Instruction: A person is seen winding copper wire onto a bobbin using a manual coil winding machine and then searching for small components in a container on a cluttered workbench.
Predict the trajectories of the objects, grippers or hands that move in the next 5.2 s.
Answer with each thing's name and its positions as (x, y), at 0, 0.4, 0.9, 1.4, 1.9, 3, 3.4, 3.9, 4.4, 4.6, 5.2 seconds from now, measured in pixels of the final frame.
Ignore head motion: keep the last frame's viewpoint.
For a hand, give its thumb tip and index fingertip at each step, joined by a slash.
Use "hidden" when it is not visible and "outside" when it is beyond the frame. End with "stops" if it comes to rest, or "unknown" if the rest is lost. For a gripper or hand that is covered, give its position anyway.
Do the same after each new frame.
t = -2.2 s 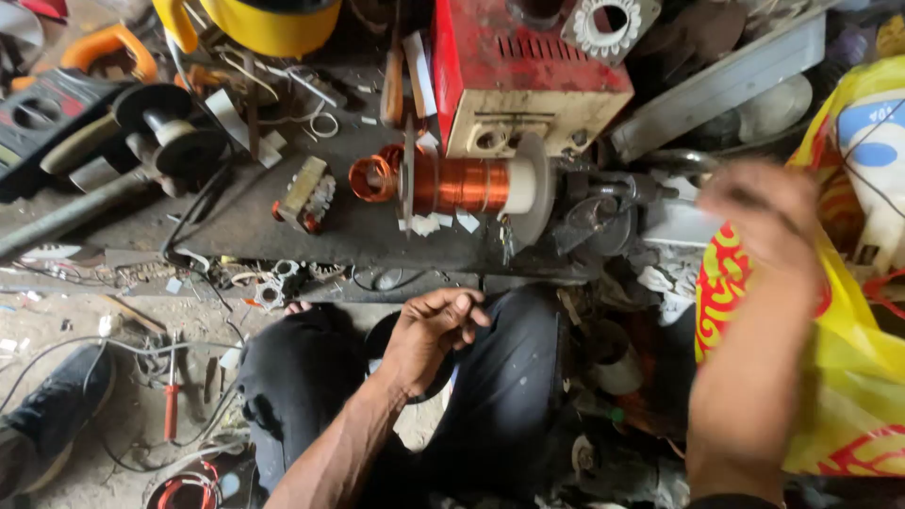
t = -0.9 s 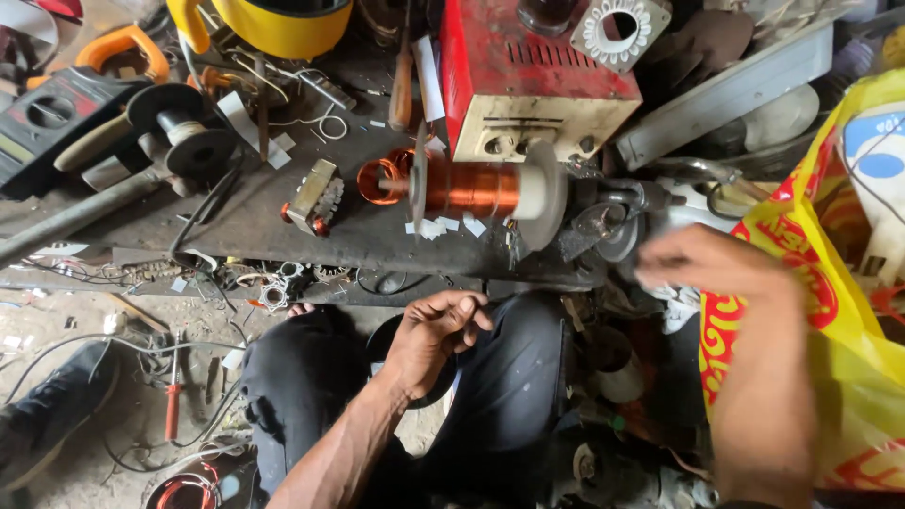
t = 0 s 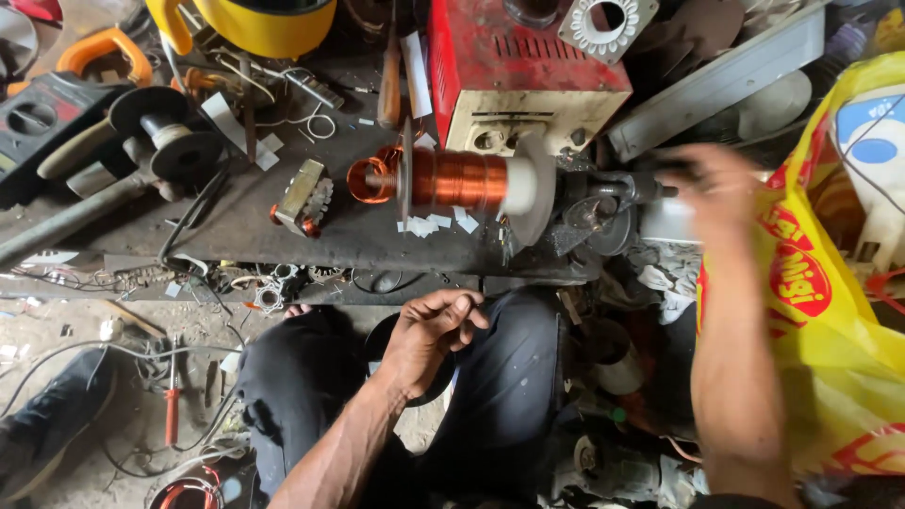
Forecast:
winding machine crank handle: (679, 171) (656, 192) (675, 263) (686, 170) (645, 254) (659, 262) (695, 246) (669, 180) (658, 259) (669, 176) (710, 250)
right hand: (675, 189)/(675, 148) (657, 210)/(636, 180) (687, 289)/(666, 265) (675, 185)/(683, 154) (636, 266)/(632, 256) (660, 284)/(646, 263) (703, 280)/(685, 254) (656, 199)/(658, 160) (646, 279)/(652, 277) (648, 195)/(656, 157) (707, 278)/(694, 255)

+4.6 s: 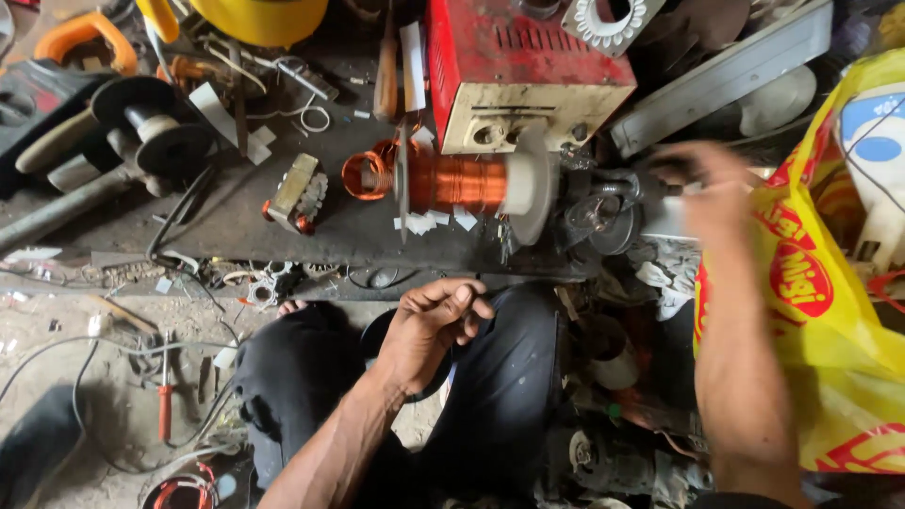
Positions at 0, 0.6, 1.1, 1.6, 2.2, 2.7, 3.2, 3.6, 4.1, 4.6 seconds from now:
winding machine crank handle: (673, 170) (715, 245) (668, 173) (648, 262) (660, 188) (670, 260) (708, 174) (677, 173) (646, 256) (726, 214)
right hand: (652, 190)/(661, 151) (712, 274)/(699, 251) (652, 186)/(654, 158) (640, 276)/(654, 279) (649, 195)/(639, 173) (664, 283)/(647, 260) (694, 189)/(700, 159) (677, 193)/(672, 153) (639, 270)/(637, 272) (734, 225)/(716, 213)

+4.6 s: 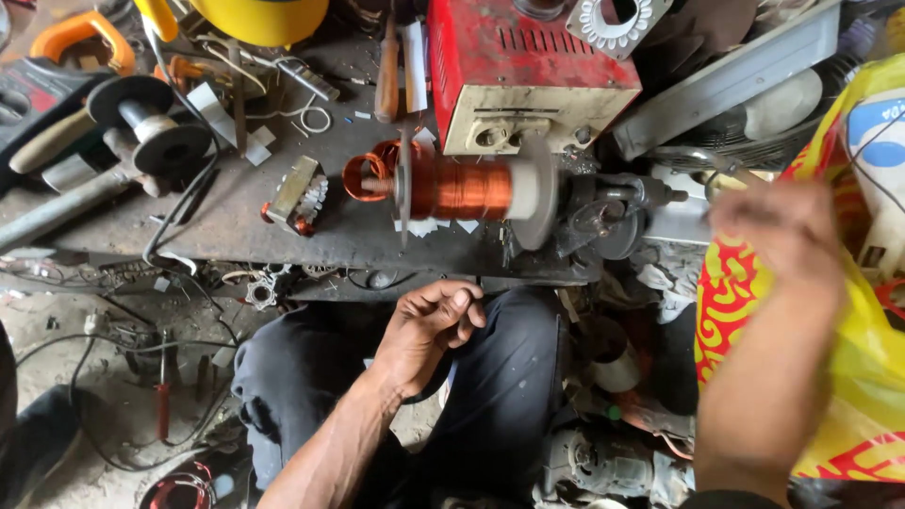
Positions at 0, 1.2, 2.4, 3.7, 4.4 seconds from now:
winding machine crank handle: (733, 218) (683, 175) (660, 216) (693, 258) (670, 197)
right hand: (741, 229)/(723, 217) (669, 187)/(673, 153) (645, 235)/(643, 223) (707, 282)/(685, 258) (656, 215)/(642, 185)

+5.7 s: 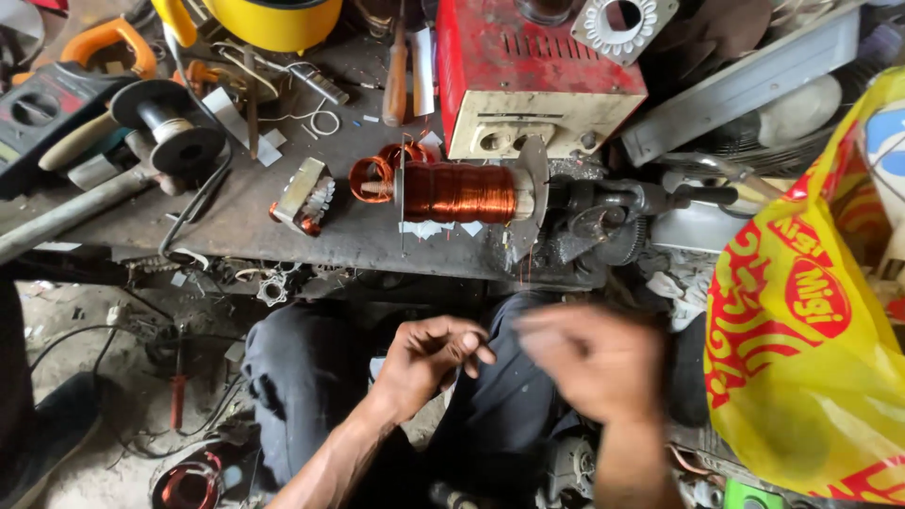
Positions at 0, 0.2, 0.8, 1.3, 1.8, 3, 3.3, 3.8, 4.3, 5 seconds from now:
bobbin wound with copper wire: (468, 192) (468, 192) (462, 175) (461, 172) (459, 173) (463, 172) (464, 172) (472, 170) stops
thin copper wire strand: (502, 304) (474, 325) (480, 318) (471, 337) (465, 340) (489, 169) (481, 163) (486, 146) (478, 152) (503, 154)
left hand: (474, 340)/(486, 339) (453, 373)/(455, 365) (501, 201)/(411, 114) (512, 203)/(393, 142) (523, 200)/(397, 138) (514, 186)/(396, 129) (514, 188)/(399, 131) (517, 186)/(403, 126) (522, 187)/(412, 124) (505, 187)/(486, 145)
right hand: (534, 338)/(529, 321) (489, 324)/(479, 306) (484, 349)/(477, 327) (476, 363)/(469, 340) (471, 365)/(464, 341) (493, 169)/(496, 163) (491, 158)/(501, 157) (509, 143)/(468, 126) (499, 162)/(483, 148) (521, 164)/(521, 160)

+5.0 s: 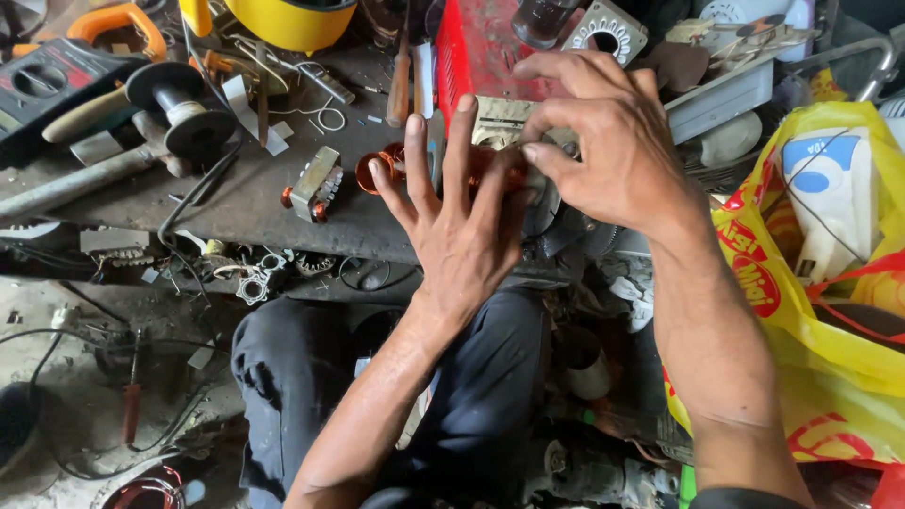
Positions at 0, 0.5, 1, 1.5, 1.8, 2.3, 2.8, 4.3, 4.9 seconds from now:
thin copper wire strand: (526, 147) (530, 155) (521, 142) (517, 141) (521, 144) (516, 149) (511, 137) (507, 154) (495, 262)
left hand: (525, 177)/(512, 139) (514, 184)/(507, 153) (513, 189)/(492, 123) (514, 178)/(498, 124) (521, 157)/(507, 153) (481, 139)/(489, 134) (511, 161)/(510, 155) (512, 152)/(490, 142) (490, 282)/(490, 263)
right hand: (540, 156)/(542, 152) (539, 160)/(551, 156) (535, 155)/(524, 136) (532, 158)/(525, 141) (535, 154)/(520, 136) (532, 179)/(534, 180) (527, 153)/(522, 145) (518, 165)/(522, 151) (532, 143)/(543, 165)

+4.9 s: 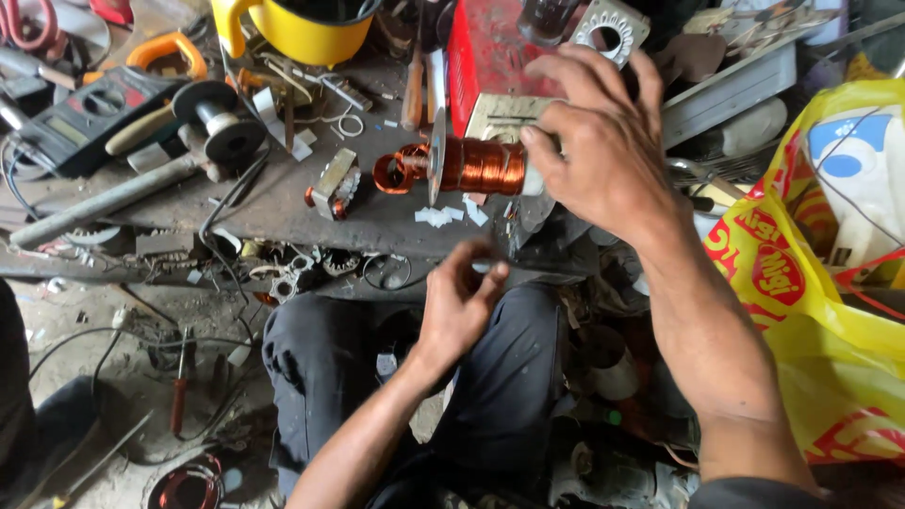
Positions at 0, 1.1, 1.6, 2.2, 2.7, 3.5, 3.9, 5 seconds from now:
thin copper wire strand: (506, 254) (520, 346) (524, 321) (521, 236) (493, 250) (490, 228) (503, 215) (556, 245)
left hand: (501, 274)/(501, 256) (514, 306)/(526, 315) (524, 337)/(530, 338) (535, 268)/(533, 257) (498, 270)/(493, 265) (480, 247)/(478, 223) (490, 298)/(491, 293) (513, 216)/(518, 214)
right hand: (538, 136)/(550, 157) (523, 372)/(513, 370) (542, 293)/(534, 280) (510, 337)/(516, 342) (501, 214)/(495, 226) (498, 228)/(500, 226) (504, 239)/(500, 231) (558, 252)/(555, 242)

